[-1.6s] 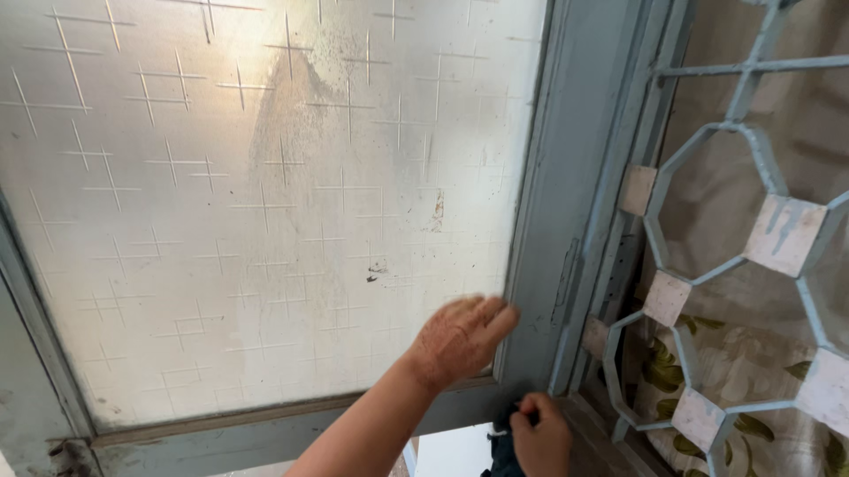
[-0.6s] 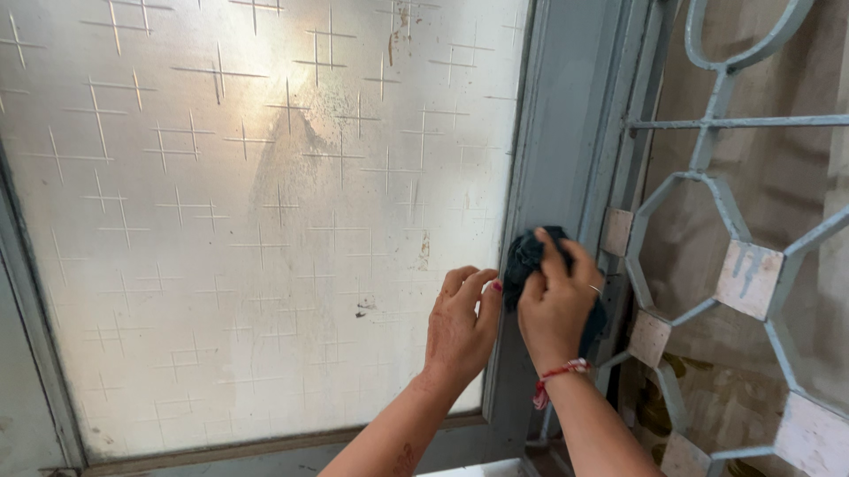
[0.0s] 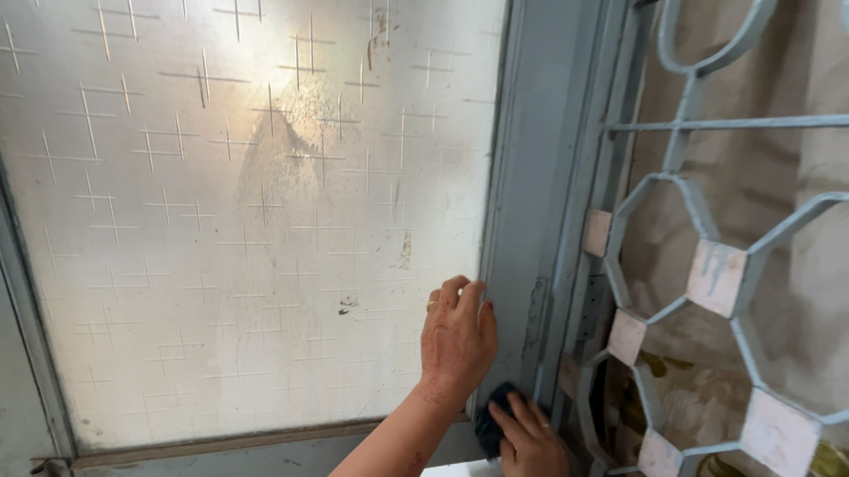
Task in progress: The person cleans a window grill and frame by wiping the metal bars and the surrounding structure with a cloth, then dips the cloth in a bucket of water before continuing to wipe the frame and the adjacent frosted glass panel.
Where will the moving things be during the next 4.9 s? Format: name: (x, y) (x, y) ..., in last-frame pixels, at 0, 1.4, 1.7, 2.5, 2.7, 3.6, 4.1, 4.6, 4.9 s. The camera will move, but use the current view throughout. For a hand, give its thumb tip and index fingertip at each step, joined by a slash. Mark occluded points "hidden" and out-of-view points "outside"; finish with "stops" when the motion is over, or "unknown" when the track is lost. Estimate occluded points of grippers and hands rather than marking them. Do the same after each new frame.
dark teal cloth: (499, 416) (564, 257) (563, 325) (533, 396) (523, 431) (570, 360) (585, 356) (546, 302) (565, 302)
left hand: (485, 307)/(481, 287) (502, 228)/(521, 209) (511, 243)/(526, 235) (504, 295)/(530, 255) (503, 298)/(528, 257) (551, 320)/(556, 318) (575, 331)/(562, 331) (583, 259)/(575, 260) (594, 265)/(595, 255)
right hand: (509, 436)/(492, 407) (549, 294)/(551, 258) (546, 354)/(547, 332) (528, 412)/(526, 401) (528, 429)/(520, 426) (601, 341)/(617, 305) (598, 304)/(605, 296) (589, 264)/(603, 263) (605, 263)/(619, 262)

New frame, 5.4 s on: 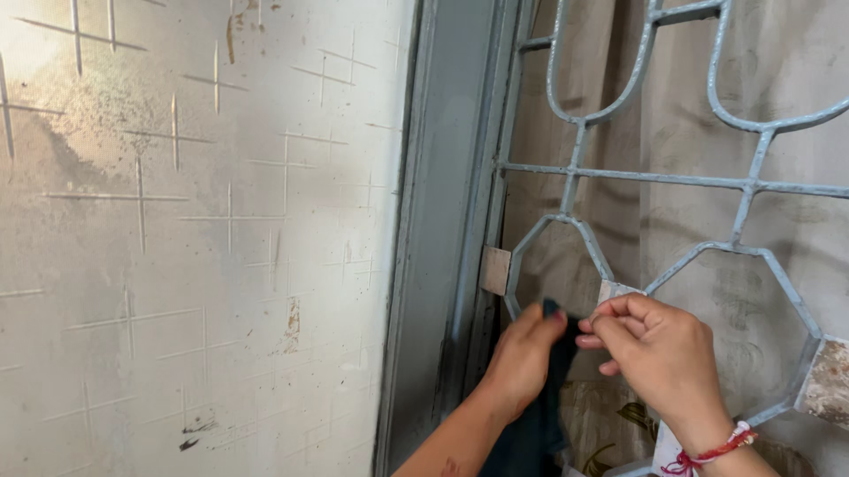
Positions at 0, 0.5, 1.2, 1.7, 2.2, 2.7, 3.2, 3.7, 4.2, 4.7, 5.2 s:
dark teal cloth: (541, 404) (558, 410) (548, 409) (551, 365) (551, 389) (581, 355) (681, 320) (845, 366) outside outside outside
left hand: (558, 313)/(557, 335) (574, 368)/(554, 365) (545, 337)/(549, 339) (551, 290)/(523, 279) (555, 356)/(559, 337) (556, 295)/(564, 273) (656, 310)/(673, 277) (752, 355)/(765, 320) (777, 426)/(793, 401) (797, 401)/(808, 377) outside
right hand: (606, 315)/(595, 318) (608, 316)/(600, 318) (611, 317)/(601, 321) (706, 310)/(691, 303) (688, 326)/(678, 317) (571, 428)/(627, 377) (727, 361)/(699, 297) outside outside outside outside

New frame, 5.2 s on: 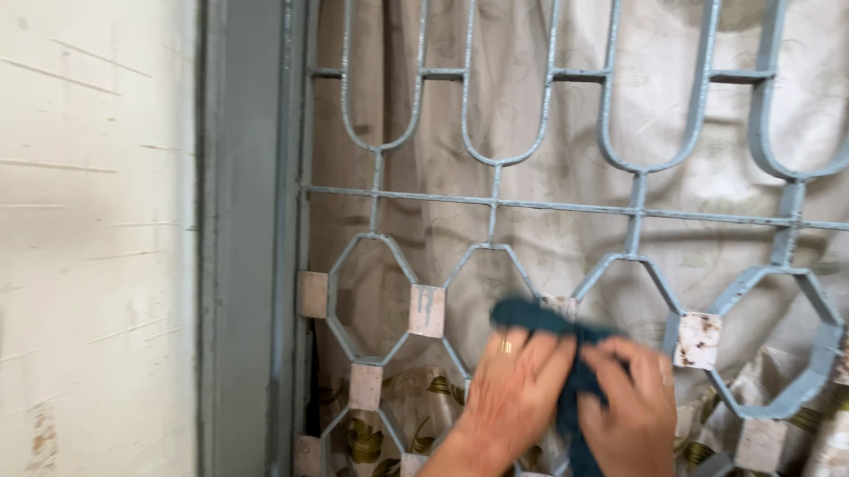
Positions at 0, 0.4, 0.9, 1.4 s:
dark teal cloth: (568, 358) (603, 388) (668, 404) (637, 470)
left hand: (556, 373)/(570, 339) (592, 416)/(613, 386) (642, 412)/(653, 372) outside/(635, 437)
right hand: (596, 391)/(590, 351) (634, 447)/(624, 403) (708, 433)/(687, 384) outside/(665, 469)

